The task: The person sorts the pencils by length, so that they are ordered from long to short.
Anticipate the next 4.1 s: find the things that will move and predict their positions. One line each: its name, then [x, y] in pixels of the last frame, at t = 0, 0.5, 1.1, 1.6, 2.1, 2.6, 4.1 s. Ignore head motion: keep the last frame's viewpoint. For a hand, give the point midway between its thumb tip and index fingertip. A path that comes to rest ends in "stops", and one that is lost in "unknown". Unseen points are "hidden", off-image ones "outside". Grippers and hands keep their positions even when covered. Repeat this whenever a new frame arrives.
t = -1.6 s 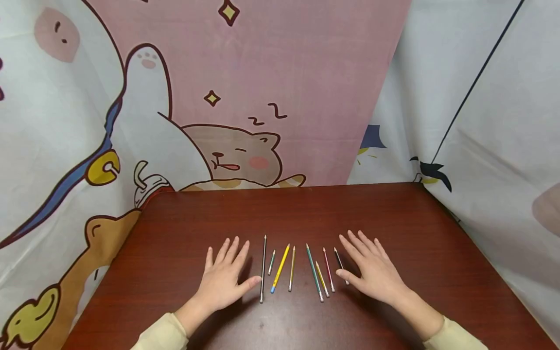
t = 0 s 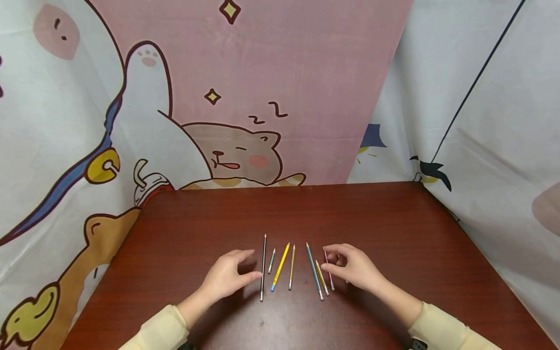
short yellow pencil: [322, 277] [322, 277] [322, 277] [322, 277] [322, 277] [322, 277] [328, 288]
right hand: [330, 259] [326, 262] [320, 264] [318, 266] [316, 267] [312, 266] [312, 264]

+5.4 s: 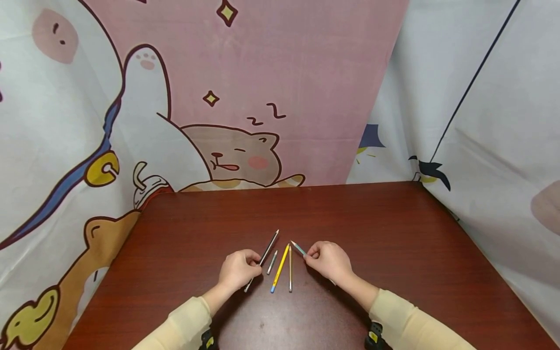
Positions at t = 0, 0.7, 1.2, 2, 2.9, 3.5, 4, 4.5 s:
long black striped pencil: [262, 261] [259, 257] [255, 249] [258, 231] [257, 220] [257, 218] [262, 218] [266, 216]
long teal pencil: [310, 260] [315, 261] [316, 256] [317, 251] [314, 246] stops
left hand: [265, 267] [261, 264] [258, 256] [262, 236] [262, 223] [262, 221] [268, 222] [271, 222]
right hand: [314, 259] [316, 255] [319, 249] [320, 243] [318, 239] stops

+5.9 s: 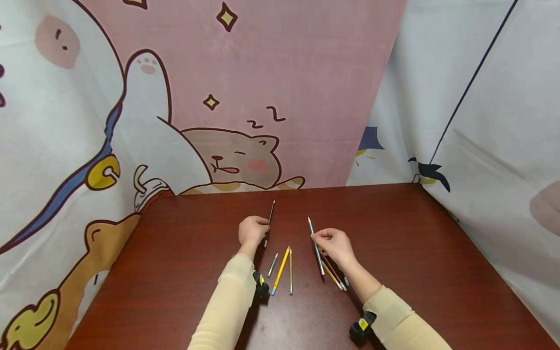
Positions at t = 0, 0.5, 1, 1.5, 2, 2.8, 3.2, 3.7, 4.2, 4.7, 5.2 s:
long teal pencil: [316, 246] [309, 240] [306, 235] [301, 227] [292, 223] [286, 221] [285, 221] [283, 222] stops
left hand: [274, 226] [275, 226] [276, 226] [274, 225] [274, 225] [274, 225] [270, 227] [270, 230] [274, 236] stops
right hand: [320, 238] [313, 233] [311, 228] [306, 220] [297, 216] [292, 215] [291, 215] [289, 217] stops

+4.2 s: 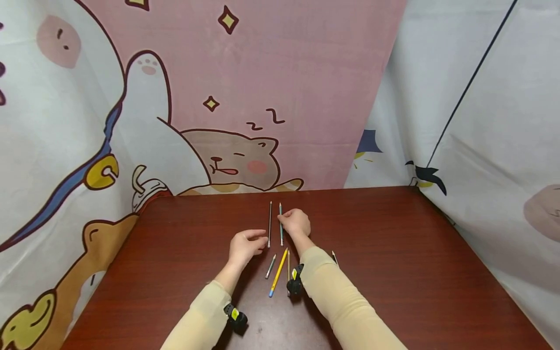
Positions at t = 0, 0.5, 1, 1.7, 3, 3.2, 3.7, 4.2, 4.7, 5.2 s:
left hand: [272, 237] [271, 239] [270, 240] [270, 240] [271, 240] [271, 241] [269, 242] [270, 246] [271, 255] [278, 268]
right hand: [286, 218] [286, 219] [285, 221] [286, 218] [285, 220] [285, 220] [292, 216] [310, 216] [327, 230] [339, 245]

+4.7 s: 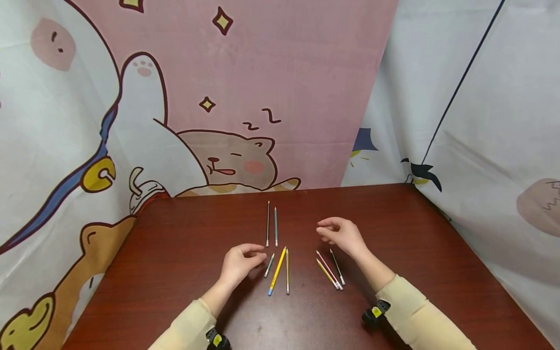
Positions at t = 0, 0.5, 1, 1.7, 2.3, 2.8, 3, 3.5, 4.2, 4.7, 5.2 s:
left hand: [269, 254] [276, 267] [282, 275] [284, 278] [285, 278] [286, 280] [285, 279] [285, 279] [282, 279] [278, 278] [272, 272]
right hand: [325, 228] [336, 242] [343, 251] [344, 257] [341, 262] [325, 269] [316, 272] [305, 276] stops

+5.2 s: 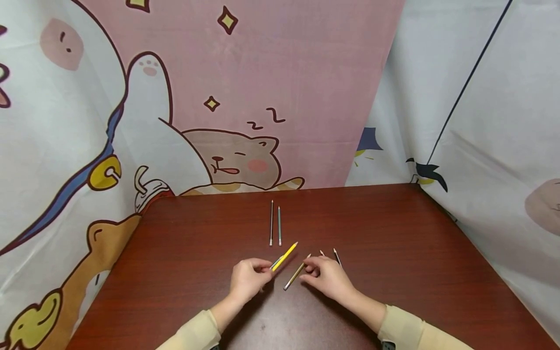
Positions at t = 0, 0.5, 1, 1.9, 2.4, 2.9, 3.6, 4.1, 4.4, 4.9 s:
thick yellow pencil with blue eraser: [278, 263] [273, 258] [273, 255] [272, 254] [272, 254] [272, 251] [274, 241] [276, 239] [275, 236] [279, 228]
thin yellow striped pencil: [297, 271] [296, 271] [293, 269] [295, 263] [299, 261] [300, 260] [300, 257] [303, 254] [305, 251] [307, 240]
left hand: [276, 271] [276, 266] [275, 264] [274, 264] [274, 264] [274, 262] [276, 252] [279, 250] [280, 247] [285, 239]
right hand: [308, 272] [308, 270] [301, 267] [300, 262] [302, 259] [304, 259] [305, 257] [308, 252] [310, 249] [313, 239]

